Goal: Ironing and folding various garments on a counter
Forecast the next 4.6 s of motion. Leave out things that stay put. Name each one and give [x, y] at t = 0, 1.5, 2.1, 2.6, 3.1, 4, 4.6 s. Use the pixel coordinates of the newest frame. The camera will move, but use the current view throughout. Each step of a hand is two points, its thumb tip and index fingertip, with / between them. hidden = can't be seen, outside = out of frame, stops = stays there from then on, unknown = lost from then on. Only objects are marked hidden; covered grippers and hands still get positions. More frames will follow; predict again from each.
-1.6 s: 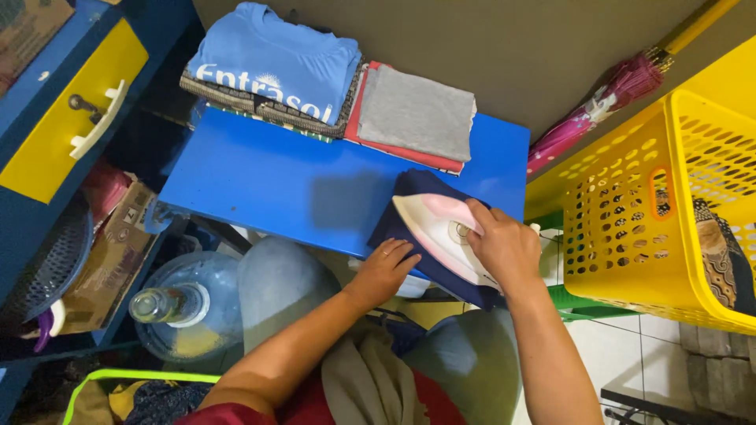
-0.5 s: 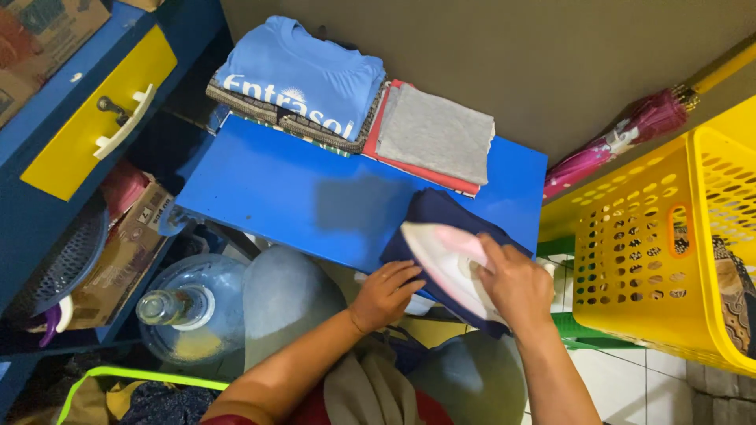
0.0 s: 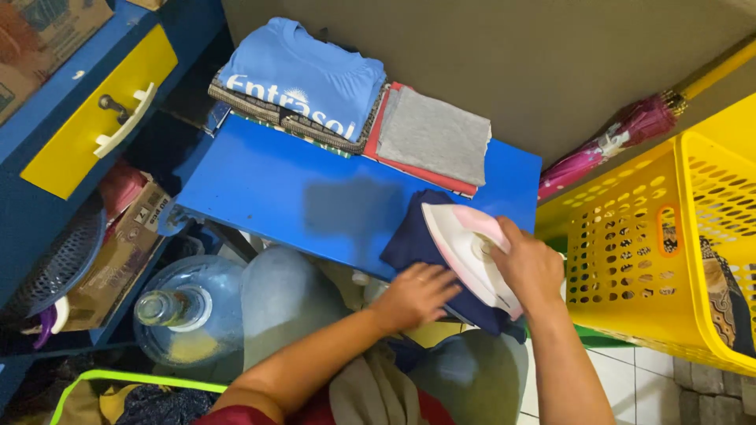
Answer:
pink and white iron: [475, 256] [430, 254] [511, 240] [514, 196] [515, 205] stops
folded navy garment: [435, 250] [435, 250] [435, 250] [435, 250] [435, 250] [423, 237] [414, 228]
left hand: [448, 304]/[454, 282] [402, 275]/[404, 271] [437, 282]/[444, 243] [435, 275]/[445, 245] [431, 300]/[443, 249] [395, 238]/[398, 232] [400, 241]/[404, 237]
right hand: [495, 247]/[499, 218] [455, 253]/[448, 222] [532, 236]/[545, 219] [512, 208]/[532, 181] [461, 254]/[485, 236] [448, 260]/[462, 238] [456, 262]/[484, 244]

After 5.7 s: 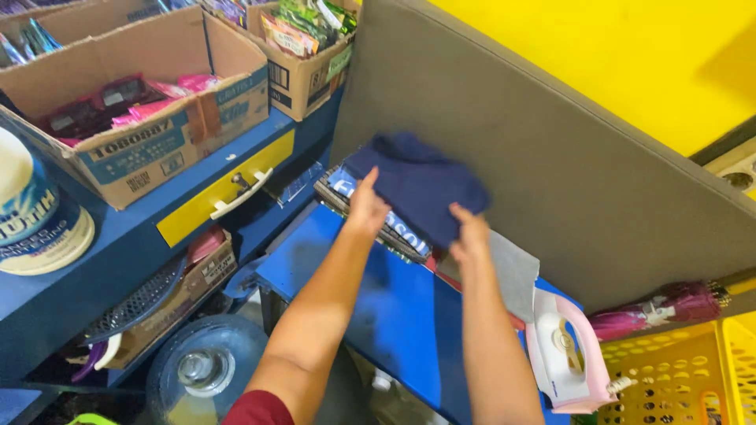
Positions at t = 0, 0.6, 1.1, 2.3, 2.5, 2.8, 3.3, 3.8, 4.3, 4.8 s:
pink and white iron: [569, 352] [569, 352] [569, 352] [569, 352] [569, 352] [569, 352] [569, 352] [566, 347] [540, 380] [488, 357]
folded navy garment: [416, 189] [401, 195] [397, 188] stops
folded gray garment: [508, 269] [508, 269] [508, 269] [495, 369] [476, 364] [474, 359] [489, 353] [484, 366] stops
left hand: [380, 174]/[380, 174] [359, 185]/[335, 166] [406, 204]/[414, 161] [459, 321]/[473, 337] [426, 314]/[434, 314] [454, 336]/[452, 308] [475, 370]/[476, 335] [462, 365]/[463, 336] [452, 371]/[451, 368] [433, 370]/[433, 368]
right hand: [449, 204]/[464, 206] [421, 221]/[461, 211] [473, 294]/[488, 275] [496, 334]/[503, 329] [449, 323]/[463, 312] [438, 326]/[449, 311] [475, 319]/[493, 315] [564, 331]/[585, 321] [548, 369]/[560, 340] [487, 337]/[491, 309]

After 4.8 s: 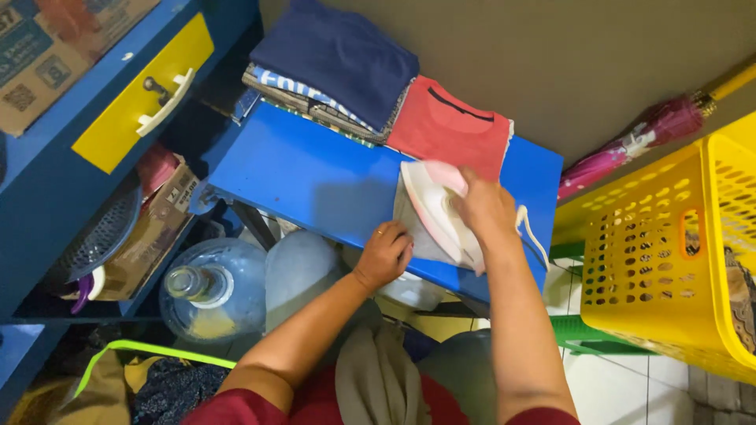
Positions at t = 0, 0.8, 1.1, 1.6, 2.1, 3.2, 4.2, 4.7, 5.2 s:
pink and white iron: [449, 213] [459, 262] [477, 225] [512, 244] [521, 238] [530, 248] [520, 256] [447, 217] [474, 265]
left hand: [412, 244]/[412, 241] [415, 225]/[415, 207] [443, 219]/[440, 187] [443, 226]/[435, 197] [444, 227]/[439, 198] [451, 273]/[462, 234] [454, 270]/[461, 234] [403, 242]/[403, 211] [457, 249]/[444, 209]
right hand: [457, 201]/[460, 174] [461, 247]/[461, 218] [488, 213]/[493, 191] [528, 233]/[539, 216] [540, 223]/[548, 207] [546, 239]/[556, 223] [537, 248]/[546, 228] [460, 208]/[463, 186] [483, 259]/[489, 232]

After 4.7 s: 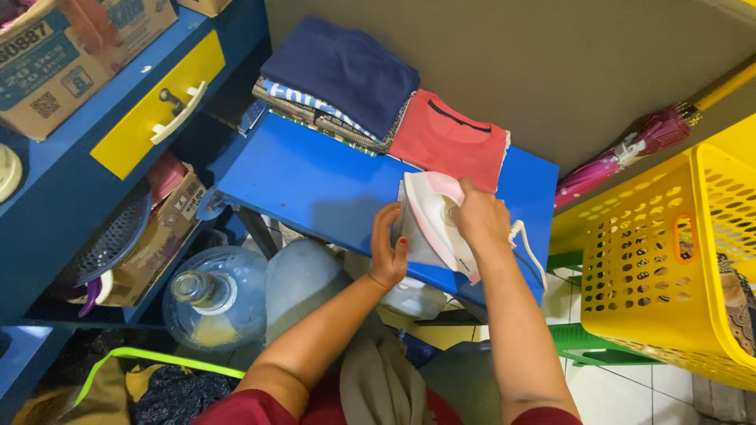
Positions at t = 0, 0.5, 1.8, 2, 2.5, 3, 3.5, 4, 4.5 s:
pink and white iron: [446, 220] [473, 266] [546, 234] [546, 234] [546, 234] [546, 234] [546, 234] [545, 232] [456, 225]
folded gray garment: [431, 224] [431, 224] [465, 218] [508, 216] [450, 207] [453, 197] [438, 208] stops
left hand: [404, 242]/[404, 213] [456, 250]/[443, 211] [489, 254]/[501, 230] [488, 224]/[495, 204] [413, 220]/[397, 197] [452, 237]/[458, 215] [447, 233]/[451, 210] [444, 235]/[450, 219] [424, 263]/[429, 252]
right hand: [459, 211]/[461, 190] [482, 259]/[487, 234] [494, 279]/[522, 266] [453, 273]/[503, 248] [479, 269]/[459, 235] [454, 238]/[458, 212] [470, 234]/[473, 211] [557, 226]/[576, 203] [477, 221]/[477, 191]

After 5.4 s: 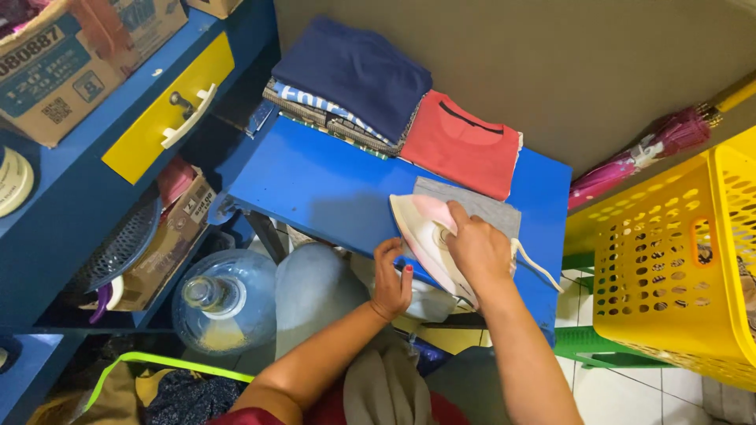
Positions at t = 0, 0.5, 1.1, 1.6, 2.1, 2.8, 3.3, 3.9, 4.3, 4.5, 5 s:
pink and white iron: [439, 241] [487, 240] [520, 253] [539, 254] [560, 242] stops
folded gray garment: [467, 222] [467, 222] [467, 222] [467, 222] [467, 222] [460, 217] outside [362, 67] [367, 73] stops
folded red shirt: [462, 144] [462, 144] [462, 144] [462, 144] [462, 144] [462, 144] [462, 144] [462, 144] [462, 144] [460, 139] [471, 201]
left hand: [408, 266]/[404, 253] [466, 288]/[462, 249] [471, 259]/[461, 231] [469, 257]/[463, 224] [471, 282]/[473, 232] [458, 267]/[469, 222] [447, 225]/[438, 182] [442, 222]/[442, 189] [446, 225]/[441, 185] [442, 226]/[438, 188] [434, 230]/[445, 208]
right hand: [456, 239]/[453, 209] [504, 235]/[506, 205] [537, 251]/[545, 226] [558, 251]/[571, 232] [538, 234]/[557, 210] [496, 235]/[497, 225] [494, 41]/[504, 19] [417, 119]/[427, 105] [480, 187]/[498, 169] [487, 189]/[488, 178] [498, 252]/[488, 246]

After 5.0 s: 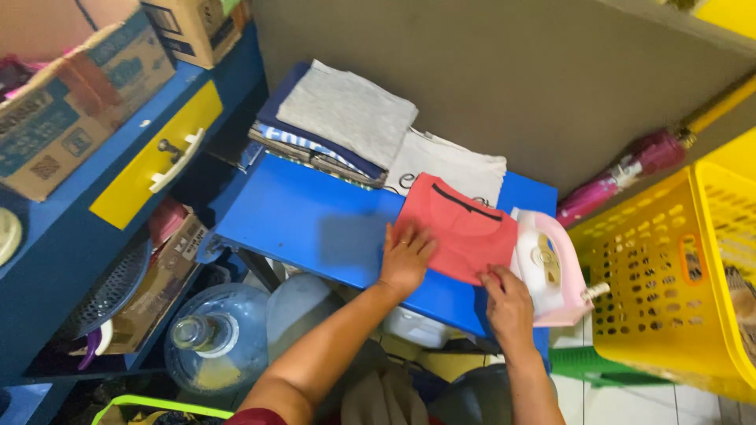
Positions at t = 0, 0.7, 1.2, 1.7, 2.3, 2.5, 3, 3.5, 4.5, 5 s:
pink and white iron: [550, 266] [542, 263] [504, 269] [472, 255] [478, 264] [492, 279] [511, 294] [482, 272] [463, 295] [534, 270]
folded red shirt: [457, 230] [443, 254] stops
left hand: [425, 259]/[434, 237] [451, 279]/[452, 248] [449, 271]/[440, 235] [443, 267]/[436, 234] [444, 269]/[438, 243] [444, 267]/[438, 244] [443, 269]/[438, 245] [428, 276]/[431, 270] [429, 266]/[428, 248] [460, 304]/[456, 257]
right hand: [489, 279]/[479, 273] [544, 249]/[565, 221] [520, 264]/[531, 237] [480, 240]/[484, 216] [487, 246]/[487, 220] [501, 257]/[511, 234] [525, 278]/[536, 256] [492, 268]/[499, 238] [466, 283]/[472, 251] [549, 256]/[561, 239]

